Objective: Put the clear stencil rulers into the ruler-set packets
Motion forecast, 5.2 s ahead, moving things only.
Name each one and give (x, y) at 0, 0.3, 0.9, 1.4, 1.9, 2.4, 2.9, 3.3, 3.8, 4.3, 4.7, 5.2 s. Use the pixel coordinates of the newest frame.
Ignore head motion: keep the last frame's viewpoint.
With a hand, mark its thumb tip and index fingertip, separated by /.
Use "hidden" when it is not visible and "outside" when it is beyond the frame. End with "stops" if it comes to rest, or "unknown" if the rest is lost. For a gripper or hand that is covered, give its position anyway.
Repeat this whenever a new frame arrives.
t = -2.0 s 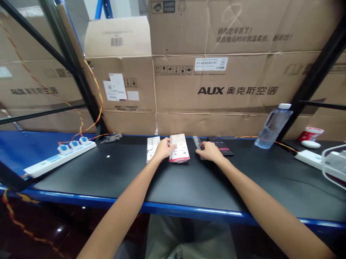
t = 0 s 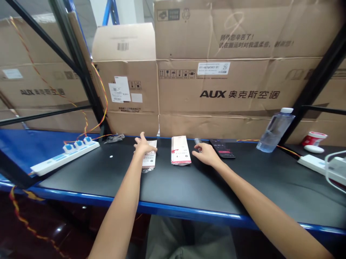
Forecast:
white ruler-set packet: (150, 155) (149, 154) (165, 152) (165, 165) (169, 172) (167, 172) (166, 171) (163, 167) (162, 165) (162, 165) (173, 150) (171, 149)
left hand: (157, 151)/(144, 134) (156, 149)/(138, 132) (171, 144)/(172, 137) (177, 153)/(184, 143) (187, 157)/(191, 148) (184, 160)/(189, 154) (183, 159)/(188, 153) (179, 155)/(185, 147) (178, 150)/(184, 141) (179, 150)/(184, 141) (175, 140)/(178, 133) (174, 137)/(176, 131)
right hand: (194, 152)/(194, 148) (194, 152)/(194, 149) (185, 156)/(181, 145) (182, 165)/(177, 163) (187, 168)/(185, 166) (181, 181)/(179, 175) (180, 175)/(181, 175) (180, 166)/(178, 171) (177, 161)/(178, 167) (179, 159)/(178, 165) (191, 147)/(198, 155) (186, 151)/(185, 150)

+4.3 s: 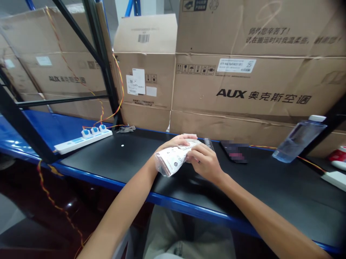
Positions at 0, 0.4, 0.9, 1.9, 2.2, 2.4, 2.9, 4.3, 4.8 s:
white ruler-set packet: (174, 158) (187, 145) (185, 144) (187, 145) (190, 148) (192, 147) (193, 142) (177, 144) (176, 144)
left hand: (191, 146)/(196, 138) (188, 136)/(190, 129) (186, 133)/(188, 127) (190, 133)/(188, 120) (192, 133)/(187, 124) (192, 132)/(194, 127) (192, 132)/(195, 131) (177, 134)/(178, 136) (177, 134)/(177, 137)
right hand: (190, 155)/(188, 161) (204, 145)/(210, 153) (197, 148)/(196, 147) (195, 145)/(196, 146) (195, 145)/(196, 141) (197, 144)/(196, 144) (198, 143)/(197, 144) (209, 151)/(213, 152) (204, 144)/(210, 143)

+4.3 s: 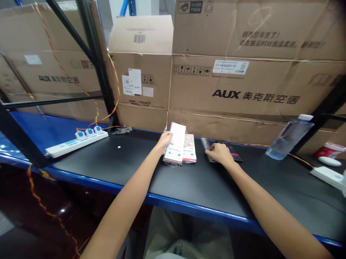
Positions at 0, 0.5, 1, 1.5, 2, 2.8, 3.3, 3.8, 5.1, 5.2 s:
white ruler-set packet: (175, 144) (174, 144) (173, 144) (181, 143) (187, 143) (186, 146) (186, 146) (186, 146) (184, 142) (184, 142)
left hand: (175, 134)/(175, 136) (175, 134)/(175, 137) (174, 134)/(174, 136) (179, 142)/(180, 138) (184, 143)/(181, 141) (183, 144)/(179, 141) (183, 139)/(181, 140) (180, 143)/(179, 142) (178, 135)/(177, 136) (180, 138)/(177, 136)
right hand: (207, 151)/(210, 151) (202, 143)/(208, 143) (201, 142)/(207, 141) (193, 140)/(195, 139) (196, 147)/(194, 144) (192, 149)/(192, 146) (191, 150)/(191, 149) (191, 143)/(193, 139) stops

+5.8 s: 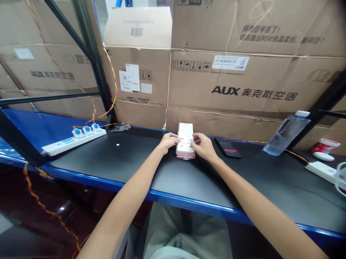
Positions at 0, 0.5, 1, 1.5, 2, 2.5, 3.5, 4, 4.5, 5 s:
left hand: (182, 142)/(178, 138) (182, 142)/(178, 139) (182, 141)/(180, 142) (181, 138)/(179, 144) (182, 142)/(180, 143) (181, 142)/(178, 140) (189, 140)/(188, 142) (188, 139)/(187, 142) (187, 141)/(186, 143) (185, 141)/(185, 143)
right hand: (193, 143)/(192, 137) (193, 144)/(191, 140) (193, 145)/(191, 141) (193, 144)/(191, 141) (193, 144)/(192, 139) (194, 142)/(192, 138) (190, 141)/(188, 141) stops

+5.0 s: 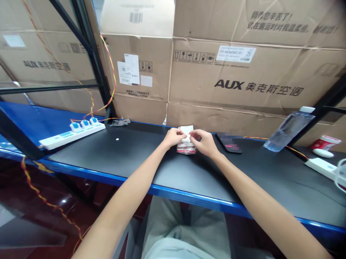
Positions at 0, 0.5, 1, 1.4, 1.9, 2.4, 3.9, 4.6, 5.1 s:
white ruler-set packet: (186, 138) (186, 138) (186, 138) (188, 137) (185, 136) (182, 135) (179, 133) (183, 133) (182, 131)
clear stencil ruler: hidden hidden hidden hidden (209, 148) (207, 142) (190, 155) (193, 137) (199, 138)
left hand: (186, 136)/(185, 138) (183, 139)/(179, 140) (183, 138)/(180, 135) (185, 138)/(186, 134) (187, 135)/(189, 133) (187, 134)/(185, 133) (178, 132)/(181, 132) (181, 131)/(182, 131) (180, 128)/(179, 128)
right hand: (192, 138)/(189, 136) (193, 139)/(192, 137) (194, 141)/(192, 138) (192, 136)/(193, 135) (197, 134)/(196, 129) (206, 141)/(208, 137) (187, 145)/(185, 141) (193, 138)/(191, 134) (197, 131)/(197, 130)

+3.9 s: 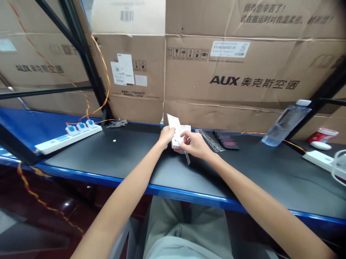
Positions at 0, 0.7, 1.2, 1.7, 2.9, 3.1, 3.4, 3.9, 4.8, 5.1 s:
clear stencil ruler: (187, 153) (189, 135) (195, 136) stops
left hand: (175, 131)/(178, 131) (178, 129)/(179, 130) (176, 127)/(176, 127) (175, 126)/(174, 127) (177, 127)/(176, 127) (177, 126)/(176, 127) (177, 126)/(175, 127) (177, 125)/(175, 126) (184, 126)/(180, 125) (185, 128)/(180, 125)
right hand: (184, 144)/(182, 140) (190, 136)/(188, 132) (193, 130)/(193, 128) (193, 131)/(193, 128) (193, 132)/(194, 130) (194, 132)/(195, 130) (194, 134)/(195, 131) (195, 132)/(197, 133) stops

